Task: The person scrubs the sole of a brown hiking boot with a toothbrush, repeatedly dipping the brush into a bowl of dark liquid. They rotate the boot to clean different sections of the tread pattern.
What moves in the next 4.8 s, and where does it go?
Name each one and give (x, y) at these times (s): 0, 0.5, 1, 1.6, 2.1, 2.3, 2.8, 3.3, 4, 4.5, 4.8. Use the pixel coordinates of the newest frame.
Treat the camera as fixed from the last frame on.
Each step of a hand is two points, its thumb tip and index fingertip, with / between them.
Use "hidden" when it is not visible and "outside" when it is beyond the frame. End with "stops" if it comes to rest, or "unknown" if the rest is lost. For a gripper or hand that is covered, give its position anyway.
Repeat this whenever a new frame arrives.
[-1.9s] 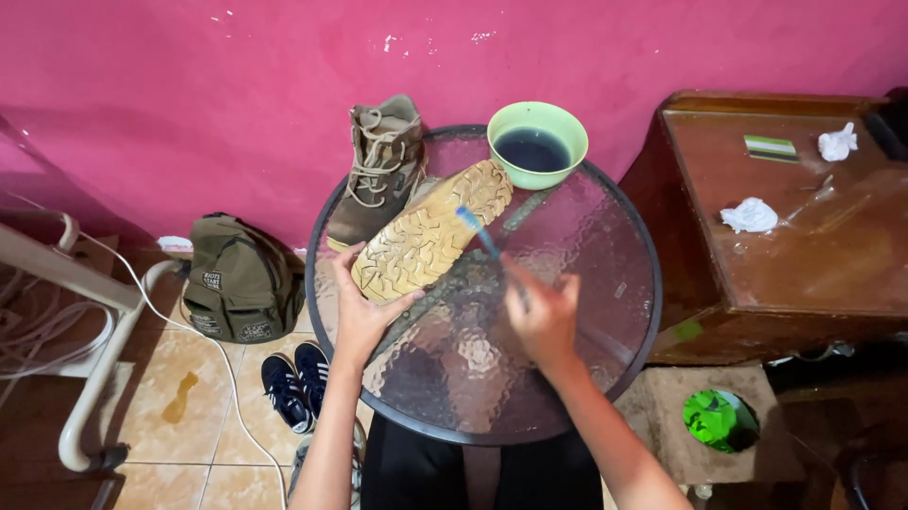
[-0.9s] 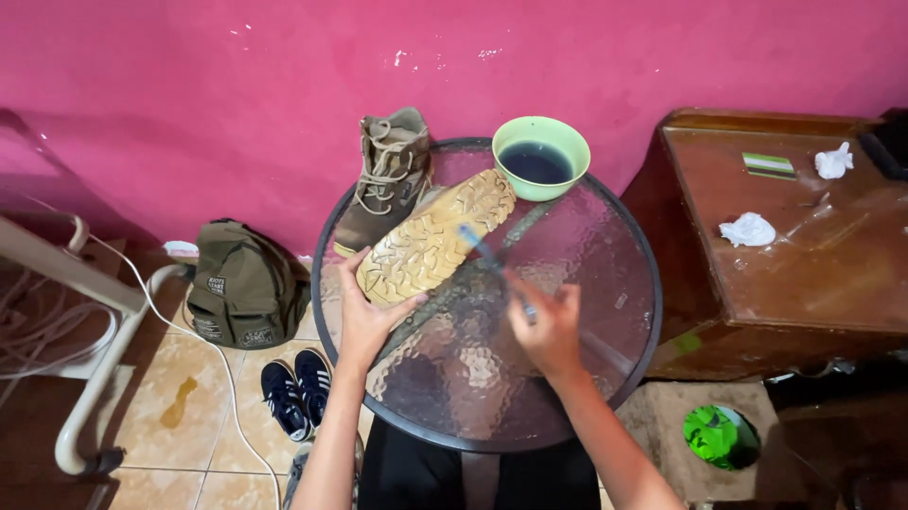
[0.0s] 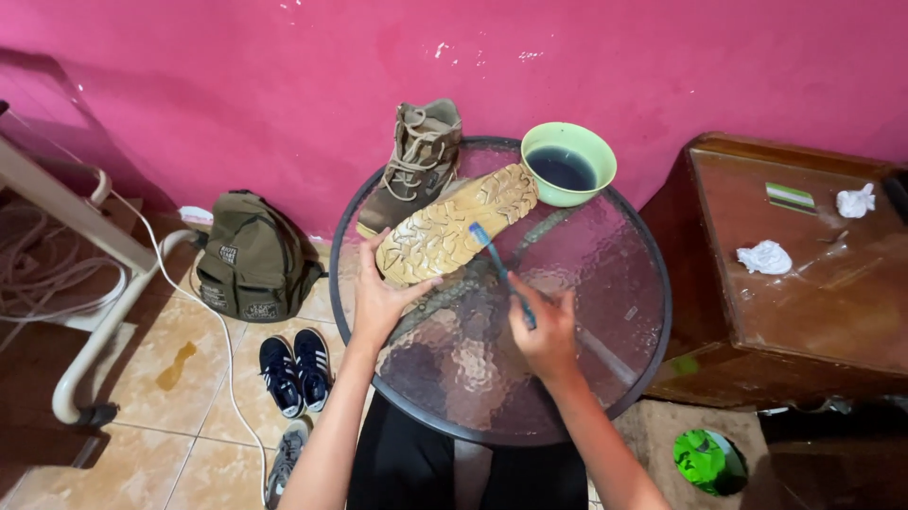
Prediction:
blue toothbrush: (501, 269) (525, 255) (500, 269) (505, 269) (518, 265) (515, 263) (502, 266) (497, 264) (494, 267) (510, 261) (506, 268)
right hand: (516, 300)/(509, 281) (535, 288)/(531, 269) (515, 298)/(508, 281) (518, 297)/(511, 281) (525, 293)/(524, 280) (527, 290)/(519, 275) (516, 296)/(509, 274) (510, 297)/(502, 276) (505, 298)/(498, 281) (519, 291)/(516, 275) (519, 295)/(514, 276)

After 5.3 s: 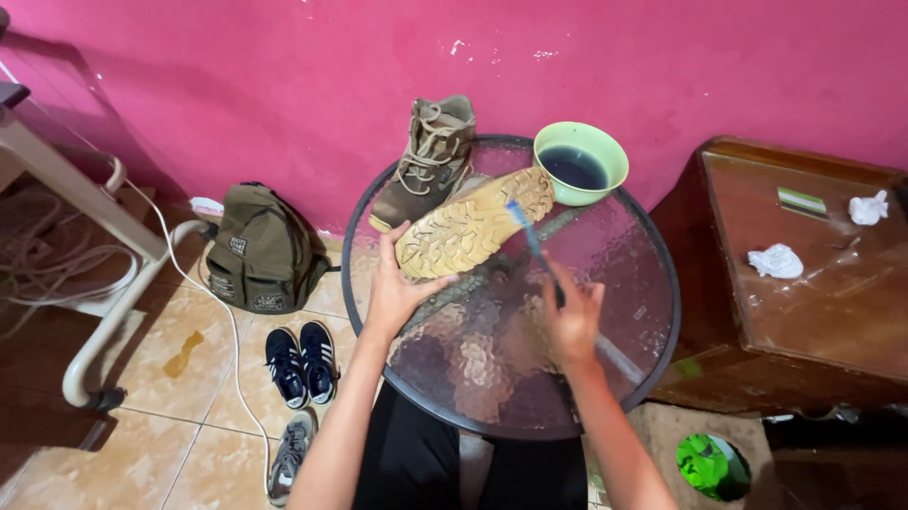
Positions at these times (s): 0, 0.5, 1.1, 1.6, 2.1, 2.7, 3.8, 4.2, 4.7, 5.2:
blue toothbrush: (536, 249) (512, 262) (515, 262) (523, 262) (539, 251) (536, 244) (504, 260) (529, 248) (506, 261) (530, 250)
right hand: (547, 283)/(544, 260) (526, 294)/(520, 274) (527, 292)/(525, 275) (533, 294)/(533, 280) (545, 284)/(546, 266) (548, 280)/(545, 255) (517, 292)/(510, 269) (538, 283)/(533, 258) (517, 294)/(511, 271) (535, 283)/(534, 261)

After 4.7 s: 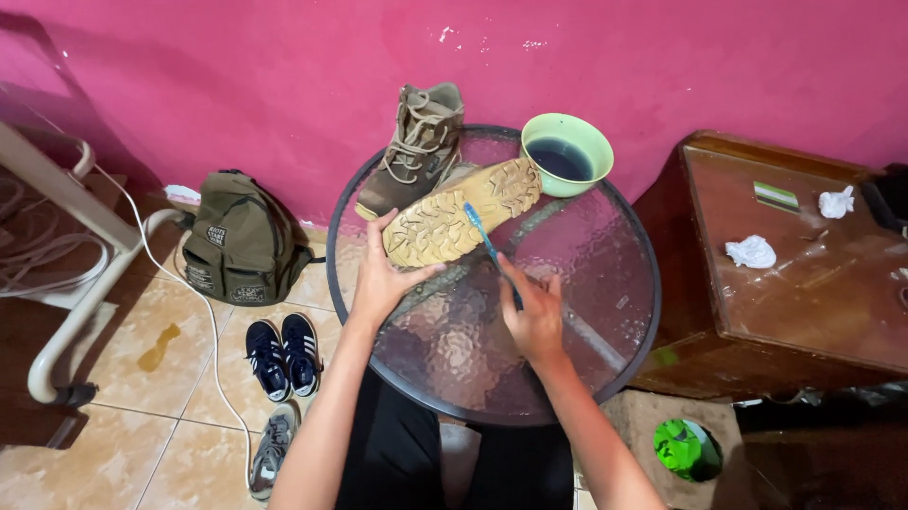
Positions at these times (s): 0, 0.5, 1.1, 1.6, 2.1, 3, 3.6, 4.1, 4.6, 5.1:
blue toothbrush: (492, 251) (516, 239) (514, 238) (512, 237) (495, 251) (484, 251) (498, 242) (497, 239) (504, 247) (510, 240)
right hand: (503, 284)/(497, 260) (521, 272)/(520, 251) (519, 269)/(515, 249) (518, 266)/(515, 245) (503, 280)/(501, 256) (498, 284)/(491, 259) (507, 271)/(500, 250) (506, 270)/(500, 249) (515, 279)/(510, 256) (520, 270)/(515, 248)

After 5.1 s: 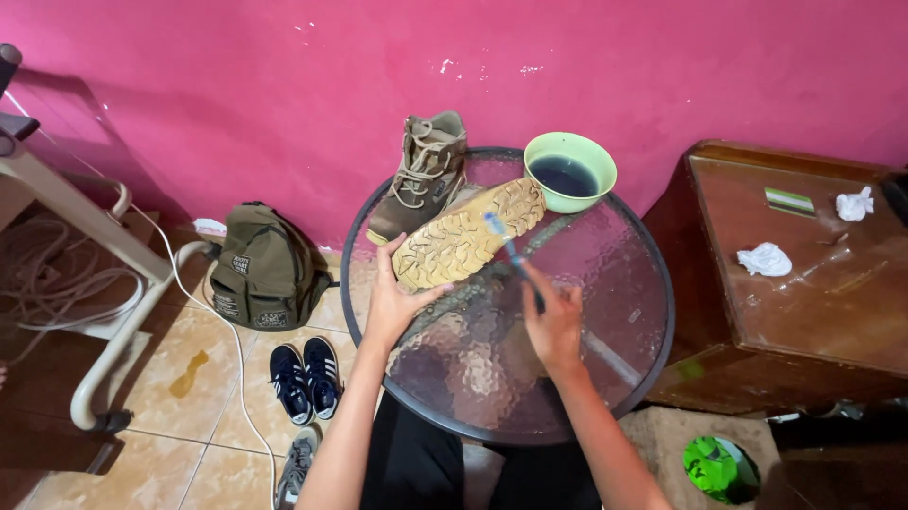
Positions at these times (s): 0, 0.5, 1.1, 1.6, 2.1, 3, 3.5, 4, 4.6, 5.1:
blue toothbrush: (515, 259) (496, 269) (499, 263) (519, 254) (503, 265) (504, 265) (505, 263) (521, 254) stops
right hand: (526, 288)/(520, 267) (509, 302)/(502, 281) (509, 294)/(501, 269) (527, 286)/(525, 264) (514, 296)/(509, 277) (513, 298)/(507, 278) (519, 293)/(512, 271) (533, 286)/(528, 263) (521, 289)/(519, 268) (530, 285)/(525, 260)

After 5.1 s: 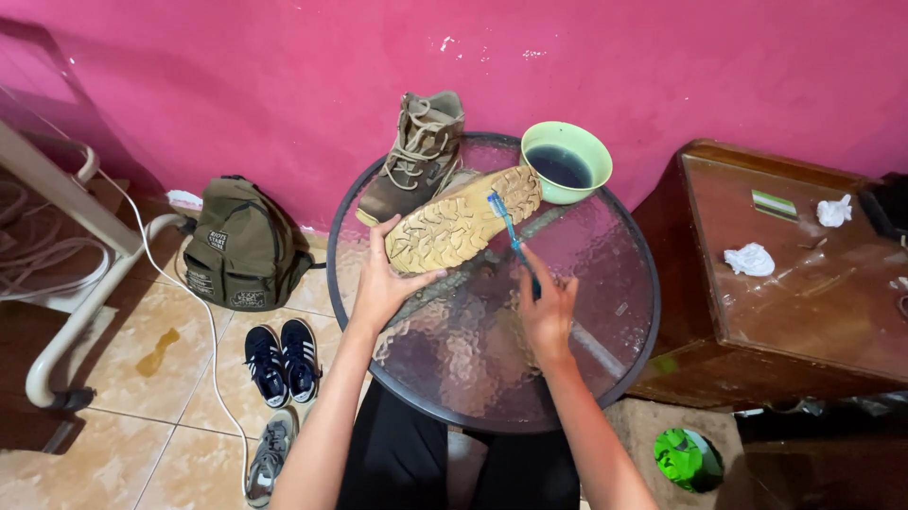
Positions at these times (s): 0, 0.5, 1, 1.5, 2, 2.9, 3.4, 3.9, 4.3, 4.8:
blue toothbrush: (515, 244) (505, 248) (497, 256) (496, 255) (511, 247) (509, 247) (514, 244) (506, 249) (516, 246) (506, 247)
right hand: (523, 275)/(520, 249) (512, 279)/(508, 253) (506, 284)/(502, 260) (505, 285)/(501, 263) (519, 280)/(516, 256) (515, 279)/(512, 254) (523, 276)/(522, 253) (515, 279)/(512, 256) (526, 279)/(523, 254) (513, 276)/(510, 253)

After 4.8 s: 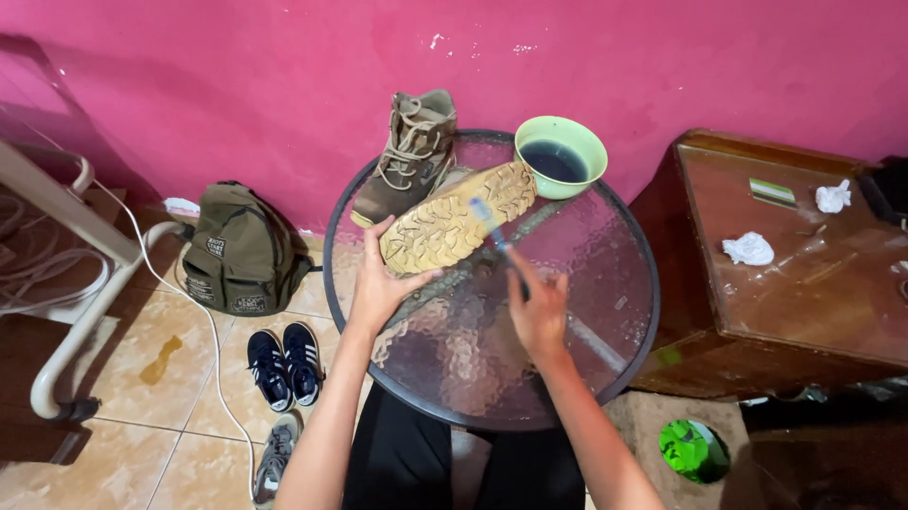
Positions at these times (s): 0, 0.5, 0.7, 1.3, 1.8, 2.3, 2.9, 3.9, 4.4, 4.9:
blue toothbrush: (501, 245) (492, 254) (500, 247) (494, 254) (512, 242) (503, 248) (505, 249) (516, 252) (524, 244) (494, 257)
right hand: (509, 273)/(505, 251) (501, 282)/(497, 258) (507, 275)/(502, 250) (505, 283)/(498, 261) (522, 274)/(518, 250) (513, 274)/(508, 252) (515, 277)/(510, 254) (524, 280)/(524, 262) (533, 275)/(532, 255) (507, 287)/(500, 263)

